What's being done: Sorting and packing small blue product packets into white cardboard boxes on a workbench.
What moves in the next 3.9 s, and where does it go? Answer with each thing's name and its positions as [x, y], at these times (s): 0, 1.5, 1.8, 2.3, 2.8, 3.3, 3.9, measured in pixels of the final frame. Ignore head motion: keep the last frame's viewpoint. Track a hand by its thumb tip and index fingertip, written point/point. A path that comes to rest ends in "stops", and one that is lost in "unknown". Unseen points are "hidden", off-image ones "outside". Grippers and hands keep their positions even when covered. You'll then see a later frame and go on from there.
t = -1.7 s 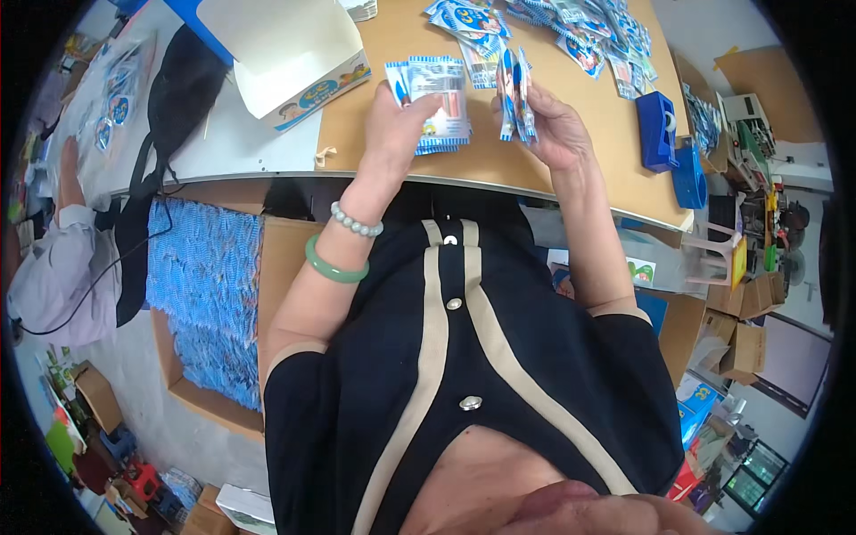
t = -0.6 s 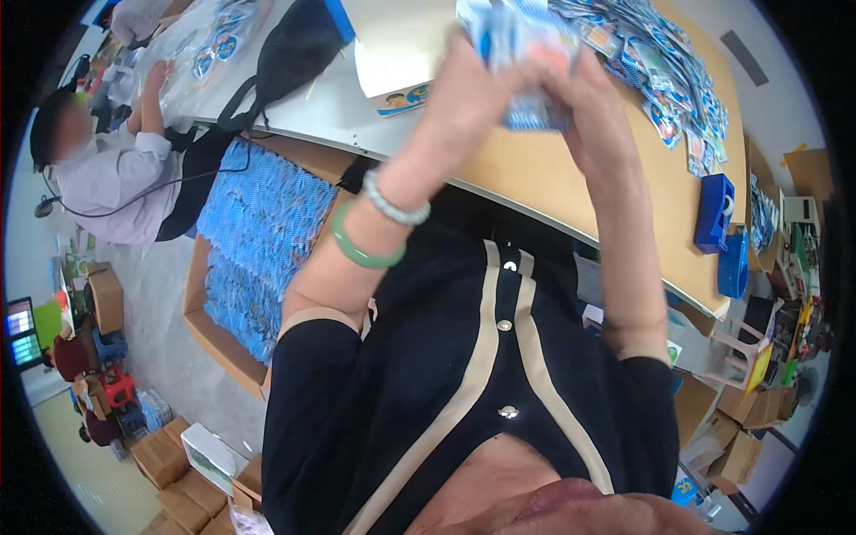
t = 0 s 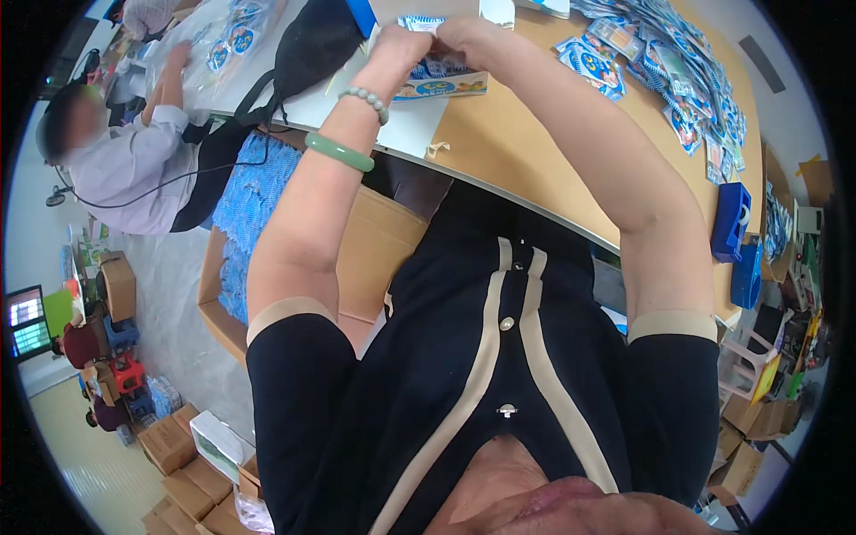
stack of blue packets: [428, 43] [444, 68] stops
stack of blue packets: [588, 63] [588, 63] [588, 63] [602, 104] [616, 122] [587, 132] [528, 132]
left hand: [435, 35]/[427, 36] [415, 79]/[412, 64] [450, 119]/[438, 105] [539, 127]/[533, 112] [597, 119]/[599, 125] [565, 118]/[572, 120] [529, 121]/[535, 111]
right hand: [421, 39]/[421, 45] [458, 100]/[461, 100] [579, 77]/[574, 63] [597, 112]/[615, 89] [617, 124]/[616, 120] [574, 140]/[570, 142] [603, 124]/[622, 117]

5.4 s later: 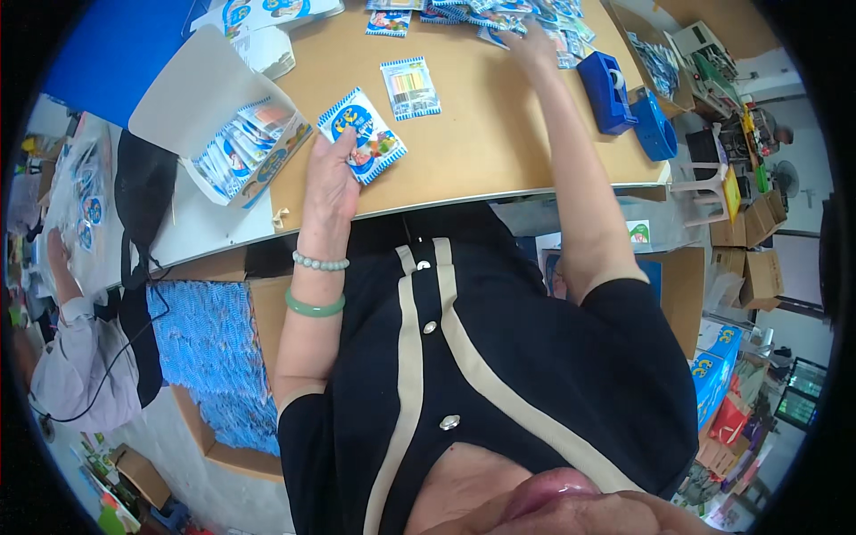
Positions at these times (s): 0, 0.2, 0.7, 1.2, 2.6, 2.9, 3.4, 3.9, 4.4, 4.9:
stack of blue packets: [361, 135] [356, 135] [344, 147] [344, 151] [325, 160] [324, 163] [326, 159] [330, 160] [333, 143] [334, 154]
blue packet with yellow sticks: [411, 87] [411, 87] [411, 87] [411, 87] [379, 129] [393, 94] [378, 97] [442, 131] [380, 128] [337, 149]
left hand: [352, 127]/[355, 110] [345, 129]/[346, 115] [335, 139]/[334, 125] [339, 140]/[339, 127] [327, 149]/[321, 134] [330, 151]/[324, 136] [332, 150]/[326, 135] [328, 147]/[320, 131] [349, 132]/[336, 123] [341, 134]/[329, 122]
right hand: [501, 32]/[517, 27] [487, 55]/[500, 39] [469, 74]/[486, 79] [454, 60]/[443, 44] [387, 104]/[386, 81] [384, 84]/[389, 77] [404, 111]/[388, 77] [456, 143]/[445, 110] [384, 128]/[374, 118] [368, 144]/[357, 124]

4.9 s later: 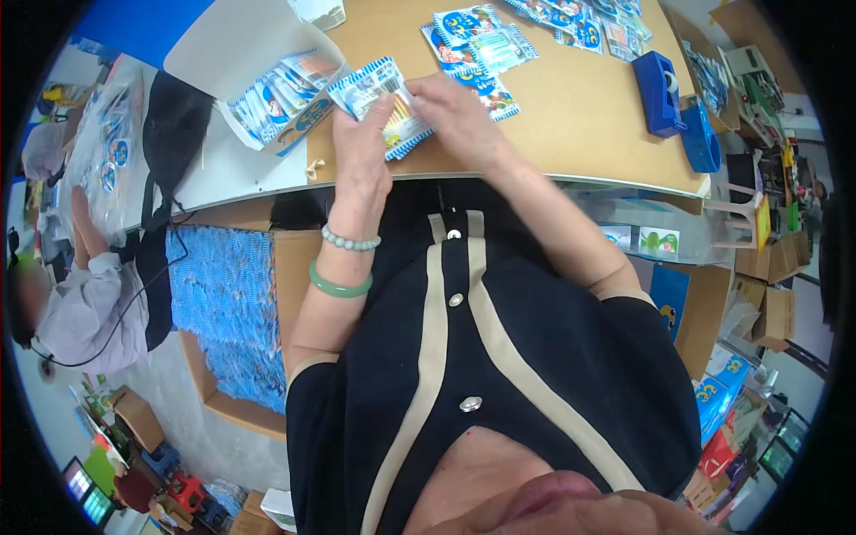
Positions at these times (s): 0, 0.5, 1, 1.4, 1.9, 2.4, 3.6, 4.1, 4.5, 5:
stack of blue packets: [381, 110] [391, 109] [392, 106] [407, 98] [393, 108] [395, 111] [390, 114] [393, 109] stops
blue packet with green sticks: [504, 49] [538, 54] [507, 33] [425, 87] [395, 108] stops
small bunch of blue packets: [460, 35] [460, 35] [460, 35] [460, 35] [454, 44] [502, 33] [587, 57] [585, 106] [537, 100] [487, 54]
left hand: [390, 92]/[377, 80] [391, 95]/[377, 81] [394, 90]/[381, 77] [406, 81]/[382, 70] [401, 91]/[382, 73] [404, 98]/[385, 77] [394, 101]/[373, 84] [398, 96]/[378, 78] [401, 100]/[382, 79] [411, 95]/[398, 76]
right hand: [416, 106]/[407, 84] [535, 53]/[534, 43] [511, 33]/[520, 19] [418, 89]/[417, 82] [466, 59]/[498, 51] [493, 40]/[493, 32] [581, 63]/[581, 45] [572, 124]/[580, 96] [548, 116]/[557, 80] [517, 69]/[500, 27]

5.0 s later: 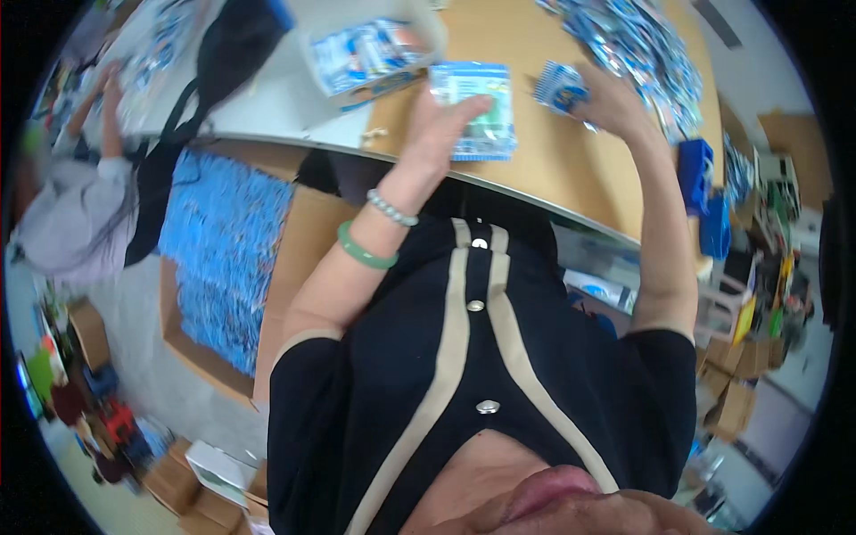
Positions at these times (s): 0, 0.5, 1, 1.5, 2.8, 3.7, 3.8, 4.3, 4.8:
white cardboard product box: [368, 53] [368, 53] [368, 53] [368, 53] [371, 40] [437, 69] [487, 93] [520, 117] [518, 117]
stack of blue packets: [472, 111] [351, 28] [355, 36] hidden [366, 29] [436, 70] [483, 97] [513, 120] [514, 123]
blue packet with green sticks: [476, 110] [357, 27] hidden hidden hidden hidden hidden hidden hidden
small bunch of blue packets: [564, 91] [453, 6] [376, 22] hidden hidden hidden hidden hidden hidden
left hand: [490, 102]/[481, 81] [353, 8]/outside [343, 21]/[317, 23] [360, 30]/[335, 23] [390, 44]/[370, 53] [429, 70]/[396, 42] [480, 99]/[442, 59] [507, 135]/[477, 77] [511, 129]/[466, 67]
right hand: [580, 113]/[577, 69] outside [364, 25]/[404, 7] [385, 42]/[393, 35] [415, 58]/[416, 50] [473, 57]/[464, 42] [526, 94]/[515, 74] [552, 112]/[551, 94] [537, 112]/[544, 95]

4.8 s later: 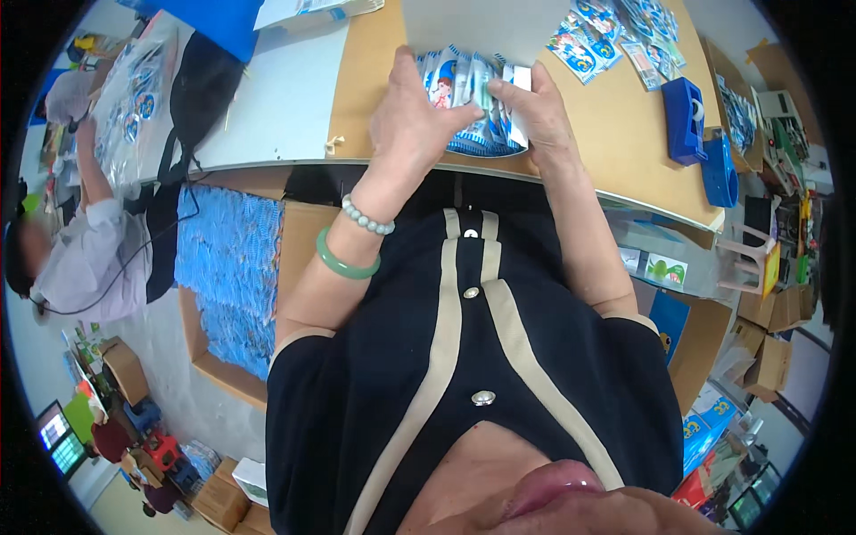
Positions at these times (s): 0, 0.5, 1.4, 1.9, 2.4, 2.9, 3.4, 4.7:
white cardboard product box: [471, 94] [476, 95] [476, 110] [475, 111] [474, 114] [485, 89] [486, 91] [472, 81]
left hand: [469, 107]/[411, 57] [449, 67]/[438, 37] [425, 126]/[444, 77] [425, 125]/[463, 99] [443, 145]/[473, 120] [472, 155]/[475, 116] [479, 136]/[463, 109] [488, 123]/[480, 73]
right hand: [490, 84]/[498, 65] [497, 81]/[504, 58] [525, 110]/[504, 74] [519, 158]/[510, 110] [531, 149]/[488, 115] [507, 145]/[496, 102] [516, 125]/[499, 100] [686, 131]/[695, 125]

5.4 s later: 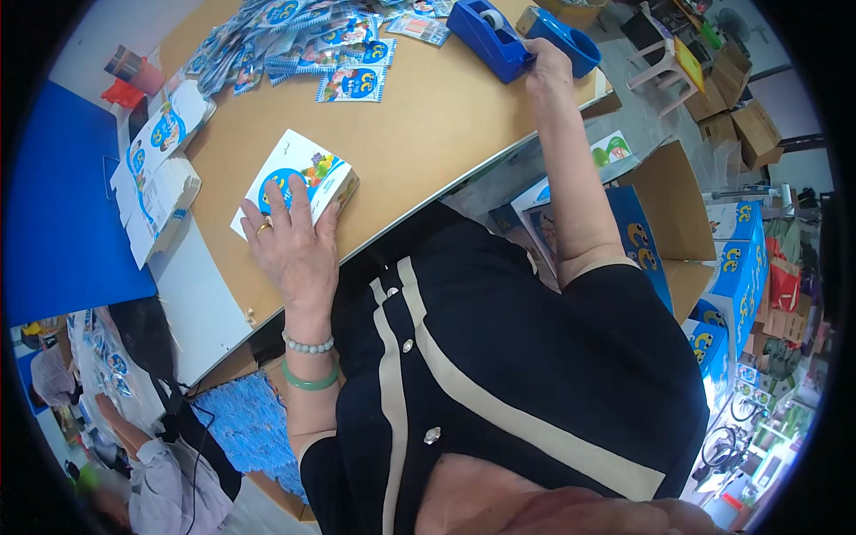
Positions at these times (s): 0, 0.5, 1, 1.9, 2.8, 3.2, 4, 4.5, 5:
white cardboard product box: [297, 190] [298, 189] [298, 186] [292, 178] [292, 180] [295, 186] [292, 204] [686, 205] [656, 206]
dark blue tape dispenser: [490, 39] [471, 54] stops
left hand: [331, 206]/[295, 180] [332, 207]/[296, 180] [331, 206]/[295, 177] [330, 198]/[291, 180] [329, 210]/[321, 196] [337, 193]/[329, 196] [316, 234]/[290, 212] [422, 189]/[415, 143] [410, 185]/[395, 148]
right hand: [524, 39]/[528, 36] [518, 50]/[521, 49] [529, 51]/[529, 51] [411, 131]/[405, 129] [330, 184]/[337, 172] [361, 126]/[356, 111] [327, 233]/[289, 193] [693, 225]/[720, 174] [655, 223]/[666, 200]

